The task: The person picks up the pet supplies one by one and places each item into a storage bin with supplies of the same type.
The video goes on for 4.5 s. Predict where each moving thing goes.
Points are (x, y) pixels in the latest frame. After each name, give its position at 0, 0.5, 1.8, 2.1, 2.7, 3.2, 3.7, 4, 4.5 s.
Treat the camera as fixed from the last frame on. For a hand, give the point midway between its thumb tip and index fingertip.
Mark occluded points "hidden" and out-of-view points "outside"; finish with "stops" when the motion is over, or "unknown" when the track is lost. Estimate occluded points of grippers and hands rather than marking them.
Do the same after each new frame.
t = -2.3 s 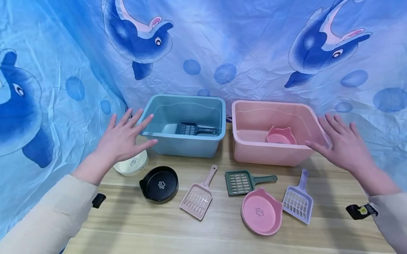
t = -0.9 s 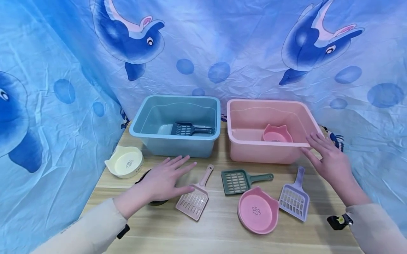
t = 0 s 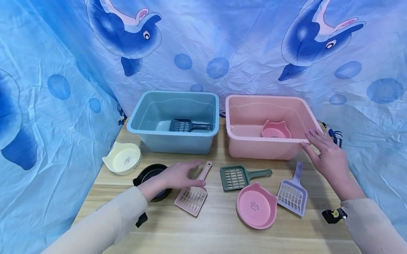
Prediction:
pale pink litter scoop: (194, 192) (194, 192) (194, 192) (194, 190) (194, 190) (193, 185) (187, 179) (182, 171) (188, 149)
left hand: (201, 172) (190, 164) (201, 168) (203, 171) (204, 170) (201, 165) (193, 155) (188, 146) (187, 121)

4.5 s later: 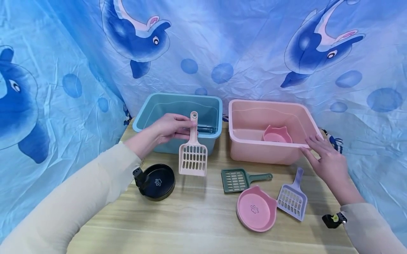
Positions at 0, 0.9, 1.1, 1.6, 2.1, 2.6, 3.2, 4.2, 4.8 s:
pale pink litter scoop: (193, 149) (180, 110) (181, 113) (182, 124) (193, 131) stops
left hand: (192, 123) (164, 87) (165, 93) (167, 102) (168, 102) (171, 101) (185, 125) (162, 128) (157, 133)

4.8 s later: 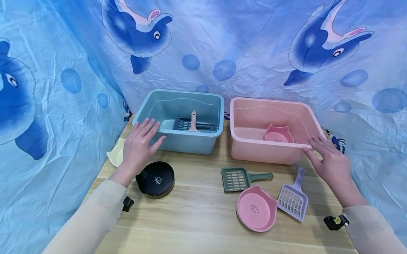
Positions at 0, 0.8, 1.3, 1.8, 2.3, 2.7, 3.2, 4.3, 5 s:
right hand: (305, 144) (305, 144) (295, 150) (274, 164) (268, 165) (265, 168) (259, 169) (255, 176) (257, 179)

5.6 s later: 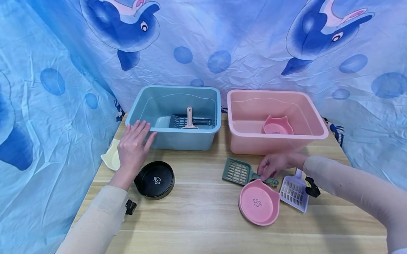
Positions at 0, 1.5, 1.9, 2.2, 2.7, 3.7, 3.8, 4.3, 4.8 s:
green litter scoop: (246, 174) (236, 168) (221, 144) (199, 113) (176, 107) hidden hidden hidden hidden
right hand: (259, 180) (253, 176) (240, 154) (217, 121) (190, 111) (203, 109) (211, 111) (252, 119) (287, 135)

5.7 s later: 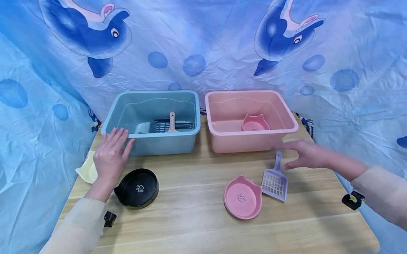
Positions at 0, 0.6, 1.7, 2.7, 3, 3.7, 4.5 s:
lavender litter scoop: (275, 179) (275, 179) (273, 179) (269, 179) (268, 176) (260, 166) (234, 149)
right hand: (276, 159) (274, 163) (276, 171) (274, 175) (273, 174) (268, 166) (241, 149)

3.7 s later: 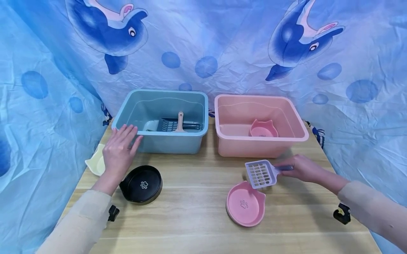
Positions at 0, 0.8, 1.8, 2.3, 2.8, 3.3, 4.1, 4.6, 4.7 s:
lavender litter scoop: (267, 172) (241, 153) (191, 111) (161, 111) (165, 116) (162, 124) stops
right hand: (275, 173) (249, 154) (198, 112) (168, 112) (170, 114) (181, 106) (254, 121) (284, 132) (285, 135)

